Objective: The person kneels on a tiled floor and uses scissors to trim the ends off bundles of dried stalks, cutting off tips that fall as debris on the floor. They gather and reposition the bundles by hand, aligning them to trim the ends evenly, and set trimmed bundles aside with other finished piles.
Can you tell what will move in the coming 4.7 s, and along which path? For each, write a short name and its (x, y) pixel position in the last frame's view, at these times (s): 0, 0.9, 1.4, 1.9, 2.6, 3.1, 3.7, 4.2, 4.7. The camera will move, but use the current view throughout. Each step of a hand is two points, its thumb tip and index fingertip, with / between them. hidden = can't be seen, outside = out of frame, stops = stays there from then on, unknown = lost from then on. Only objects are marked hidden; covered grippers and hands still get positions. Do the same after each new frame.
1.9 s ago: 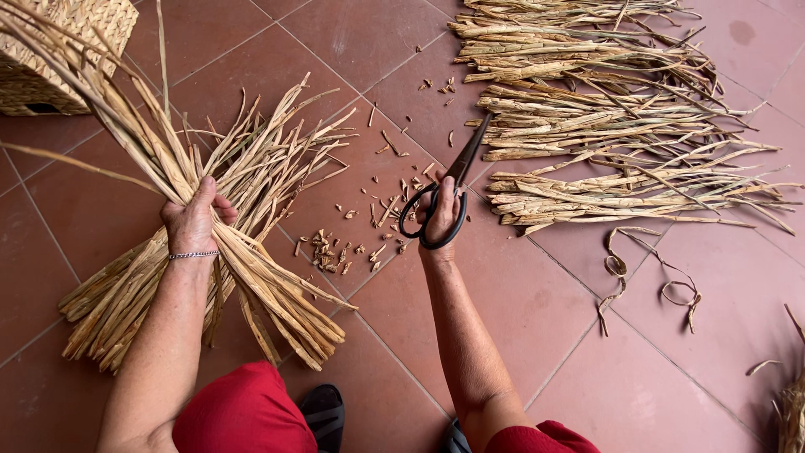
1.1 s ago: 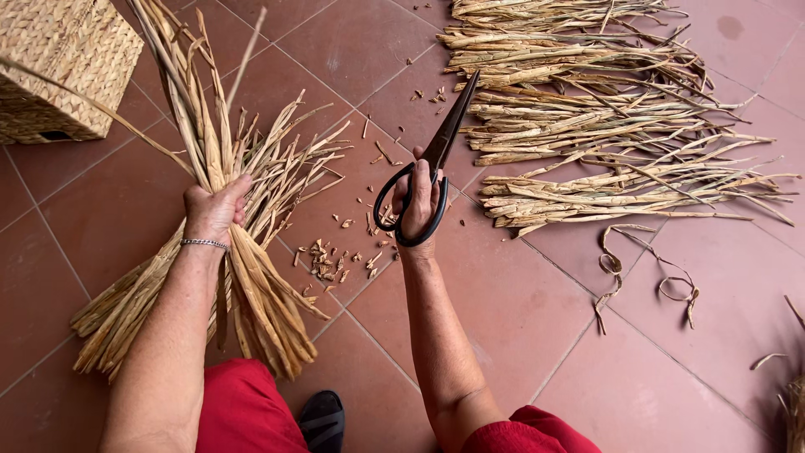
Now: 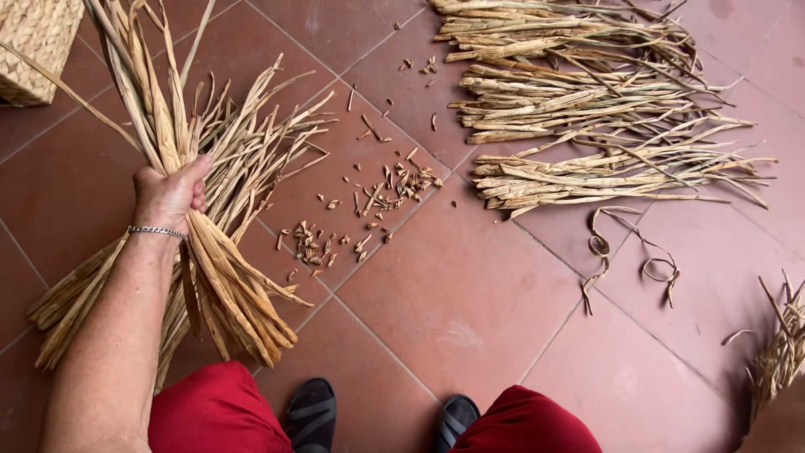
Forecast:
black-handled scissors: hidden hidden (380, 220) (328, 285) (315, 302) (336, 334) stops
loose bundle of dried stalks: (179, 189) (189, 211) (193, 219) (186, 237) (176, 224) stops
bundle of brown dried stalks: (780, 359) (780, 359) (780, 359) (780, 359) (780, 359) (780, 359) (780, 359) (780, 359) outside
dried stalk binding strip: hidden hidden hidden hidden hidden outside outside outside (773, 375)

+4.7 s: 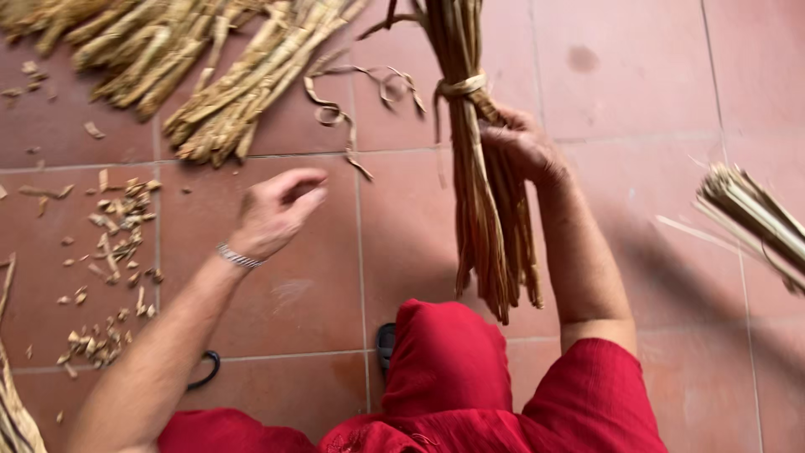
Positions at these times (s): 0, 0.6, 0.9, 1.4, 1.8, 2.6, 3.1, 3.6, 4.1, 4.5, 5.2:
bundle of brown dried stalks: (472, 126) (224, 92) (178, 108) (158, 111) (164, 72) (125, 55) (172, 70) (201, 71) (220, 66) (214, 72) (195, 83)
dried stalk binding strip: (462, 87) (215, 89) (170, 109) (147, 117) (178, 105) (114, 83) (158, 92) (196, 122) (182, 103) (181, 82) (167, 59)
left hand: (320, 196)/(320, 177) (196, 103)/(175, 98) (156, 113)/(146, 112) (130, 118)/(115, 125) (161, 106)/(148, 80) (121, 102)/(126, 97) (173, 145)/(161, 111) (183, 118)/(192, 124) (230, 156)/(204, 117) (254, 163)/(222, 126) (221, 149)/(203, 143)
right hand: (479, 128)/(468, 112) (230, 99)/(219, 67) (174, 111)/(164, 83) (148, 115)/(168, 103) (159, 89)/(148, 81) (94, 55)/(111, 71) (119, 97)/(136, 94) (153, 88)/(172, 93) (145, 44)/(178, 49) (176, 37)/(180, 32) (142, 59)/(151, 30)

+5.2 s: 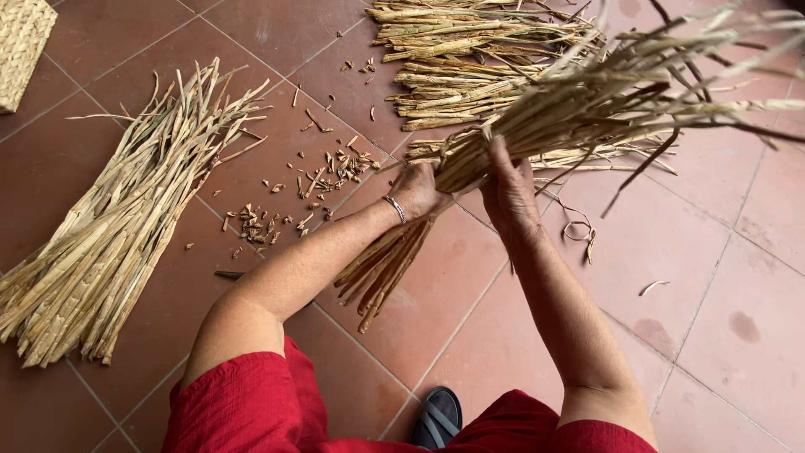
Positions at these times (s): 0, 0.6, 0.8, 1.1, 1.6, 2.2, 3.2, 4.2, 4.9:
bundle of brown dried stalks: (478, 157) (457, 152) (467, 162) (466, 200) (476, 224) (437, 174) (446, 164) (349, 126) (436, 199)
dried stalk binding strip: (485, 138) (478, 139) (483, 152) (493, 195) (503, 221) (463, 159) (478, 147) (564, 244) (560, 251)
left hand: (446, 199)/(437, 186) (439, 197)/(436, 167) (443, 210)/(439, 186) (436, 233)/(435, 219) (437, 253)/(435, 240) (412, 207)/(409, 187) (430, 192)/(427, 167) (364, 143)/(360, 134) unknown
right hand: (498, 139)/(498, 123) (493, 167)/(487, 160) (519, 176)/(515, 173) (533, 184)/(540, 175) (541, 179)/(554, 174) (473, 194)/(486, 194) (486, 169)/(505, 169) (577, 234)/(601, 220) (412, 218)/(432, 174)

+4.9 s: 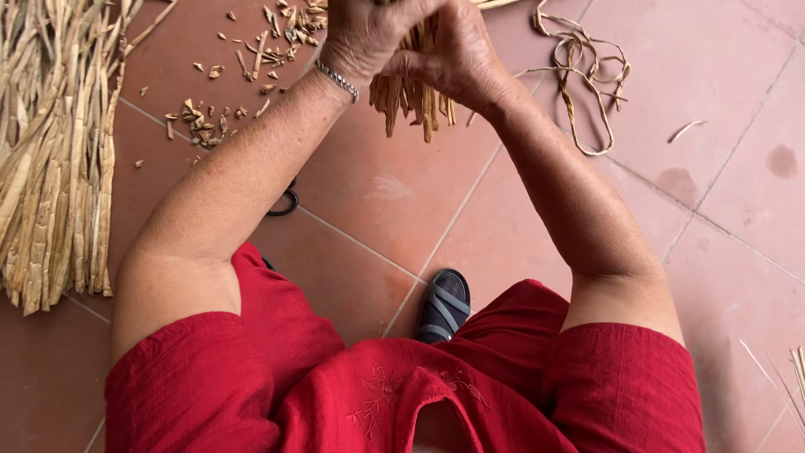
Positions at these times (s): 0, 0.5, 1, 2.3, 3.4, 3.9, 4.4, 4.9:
bundle of brown dried stalks: (409, 38) (416, 32) outside outside (301, 75) (202, 121) outside (180, 192)
right hand: (380, 73)/outside (395, 84)/(404, 27) (397, 64)/outside (375, 79)/(380, 45) (347, 174)/(330, 113) (337, 191)/(308, 141) (354, 203)/(342, 179) (310, 196)/(301, 176)

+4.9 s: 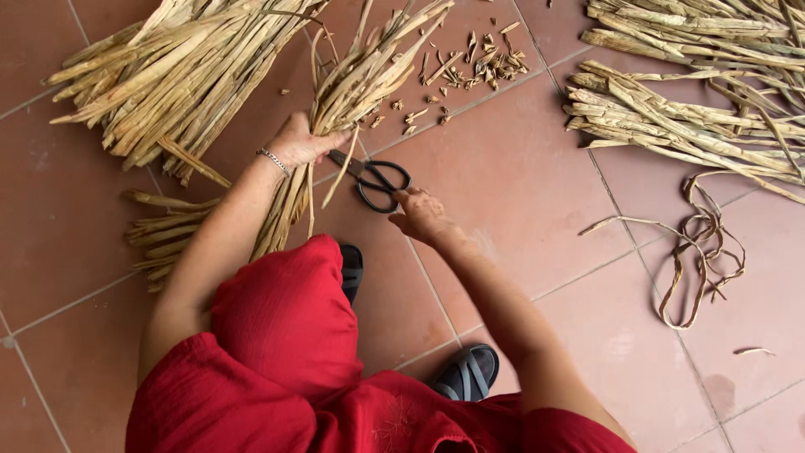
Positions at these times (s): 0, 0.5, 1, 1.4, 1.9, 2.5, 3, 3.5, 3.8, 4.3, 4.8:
black-handled scissors: (357, 170) (347, 177) (323, 191) (353, 159) (412, 154) (474, 156) (484, 143) (487, 146) (450, 149) (475, 149) (423, 187)
bundle of brown dried stalks: (296, 157) (284, 148) (274, 135) (291, 145) (316, 160) (316, 166) (324, 173) (325, 181) (324, 195) (323, 198) (318, 191)
left hand: (346, 134)/(334, 136) (328, 89)/(319, 106) (305, 65)/(292, 75) (330, 103)/(315, 104) (374, 131)/(354, 122) (367, 141)/(348, 131) (367, 152)/(351, 142) (366, 171)/(358, 154) (367, 193)/(365, 173) (364, 194)/(362, 173) (359, 176)/(360, 159)
right hand: (393, 219)/(395, 197) (367, 208)/(383, 185) (371, 215)/(339, 215) (391, 174)/(358, 177) (444, 169)/(410, 164) (493, 167)/(461, 157) (474, 159)/(491, 141) (463, 165)/(492, 139) (434, 185)/(472, 136) (457, 158)/(475, 156) (419, 215)/(445, 187)

